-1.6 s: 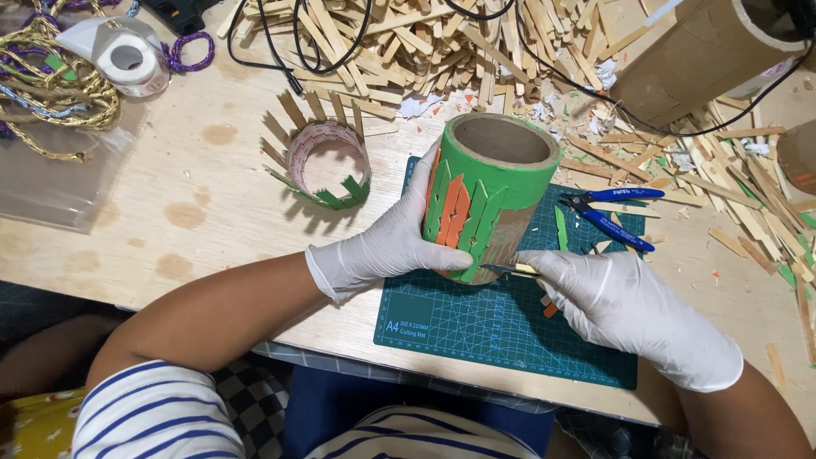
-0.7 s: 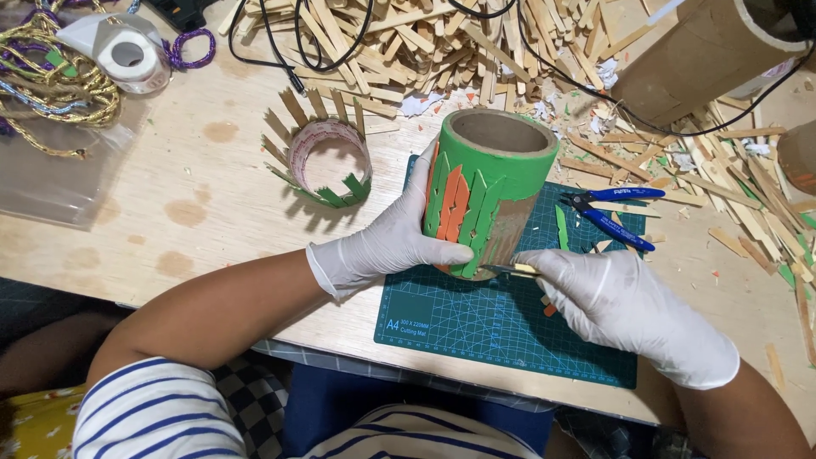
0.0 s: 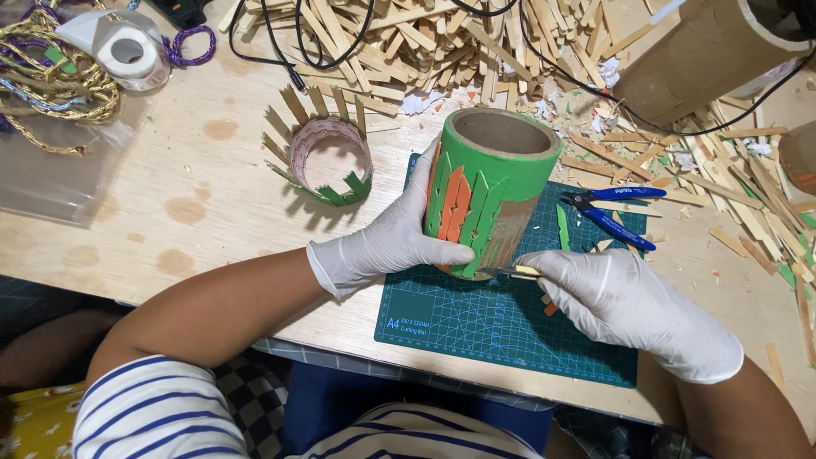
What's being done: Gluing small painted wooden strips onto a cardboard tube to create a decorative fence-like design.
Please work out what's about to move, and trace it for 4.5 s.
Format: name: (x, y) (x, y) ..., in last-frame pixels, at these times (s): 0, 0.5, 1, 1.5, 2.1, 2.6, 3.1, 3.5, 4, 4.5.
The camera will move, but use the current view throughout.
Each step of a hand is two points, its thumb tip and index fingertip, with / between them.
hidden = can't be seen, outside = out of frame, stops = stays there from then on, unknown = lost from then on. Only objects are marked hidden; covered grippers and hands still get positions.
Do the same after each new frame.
craft knife with pale yellow handle: (527, 272) (519, 278) (529, 269) (525, 272) (520, 279) (523, 276) (535, 259) (539, 250) stops
right hand: (551, 290)/(526, 261) (543, 296)/(519, 269) (554, 287)/(527, 257) (549, 294)/(524, 263) (548, 298)/(523, 265) (550, 295)/(523, 265) (554, 277)/(529, 251) (556, 270)/(534, 239) stops

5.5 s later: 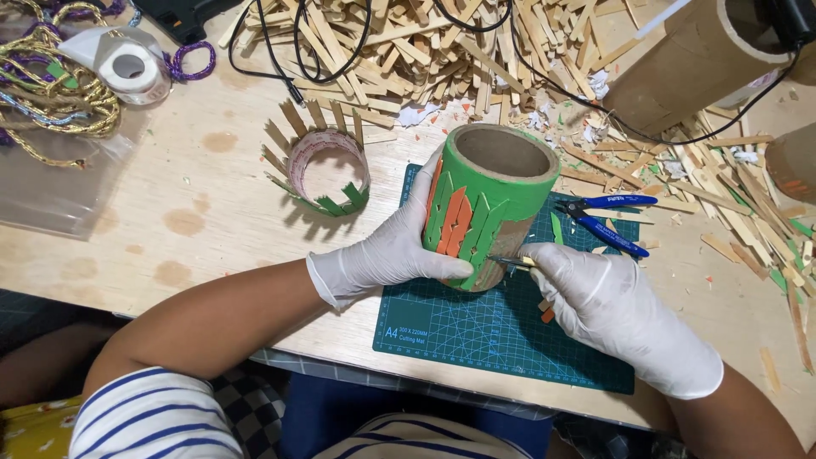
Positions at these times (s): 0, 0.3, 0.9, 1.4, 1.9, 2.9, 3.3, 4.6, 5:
right hand: (557, 285)/(525, 256) (552, 285)/(520, 255) (552, 283)/(523, 255) (543, 283)/(519, 260) (548, 283)/(525, 270) (539, 277)/(525, 265) (538, 277)/(522, 269) (536, 288)/(523, 279) (532, 279)/(523, 268)

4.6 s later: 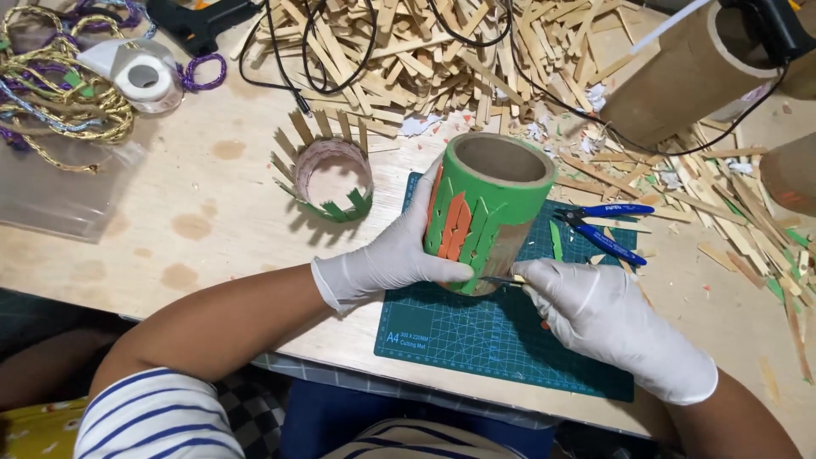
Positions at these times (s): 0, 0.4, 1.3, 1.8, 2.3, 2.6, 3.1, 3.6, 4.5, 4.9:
craft knife with pale yellow handle: (519, 280) (524, 272) (527, 271) (520, 277) (521, 275) (516, 282) (535, 260) (531, 264) stops
right hand: (535, 295)/(523, 287) (531, 287)/(522, 277) (534, 285)/(522, 266) (536, 289)/(525, 272) (530, 288)/(527, 284) (524, 291)/(531, 289) (542, 267)/(538, 271) (536, 274)/(535, 274) stops

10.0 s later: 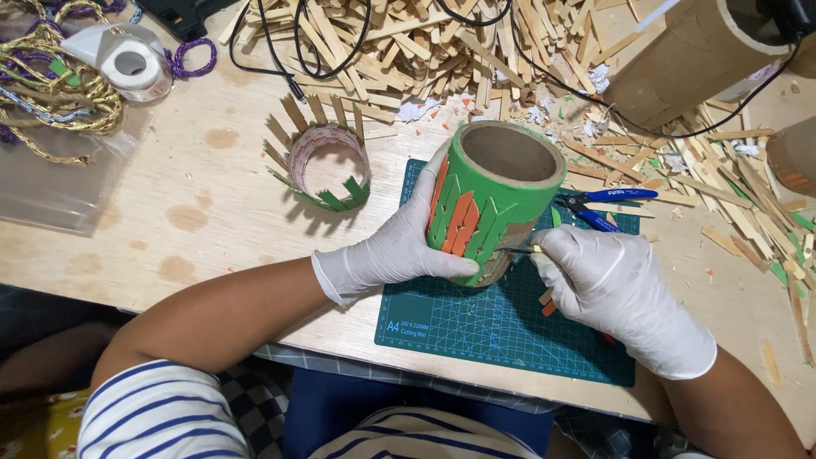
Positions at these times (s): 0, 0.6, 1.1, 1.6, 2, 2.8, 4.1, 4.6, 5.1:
craft knife with pale yellow handle: (535, 250) (530, 255) (532, 249) (522, 259) (531, 254) (534, 254) (516, 286) (513, 286) (516, 300)
left hand: (479, 274)/(453, 138) (479, 279)/(457, 140) (478, 274)/(452, 138) (478, 273)/(453, 137) (476, 271)/(448, 139) (477, 269)/(448, 139) (468, 245)/(444, 137) stops
right hand: (538, 262)/(541, 262) (534, 263)/(544, 267) (534, 260)/(544, 260) (529, 269)/(536, 269) (535, 271)/(529, 241) (535, 280)/(498, 251) (523, 293)/(498, 264) (518, 281)/(507, 266) (515, 313)/(505, 290)

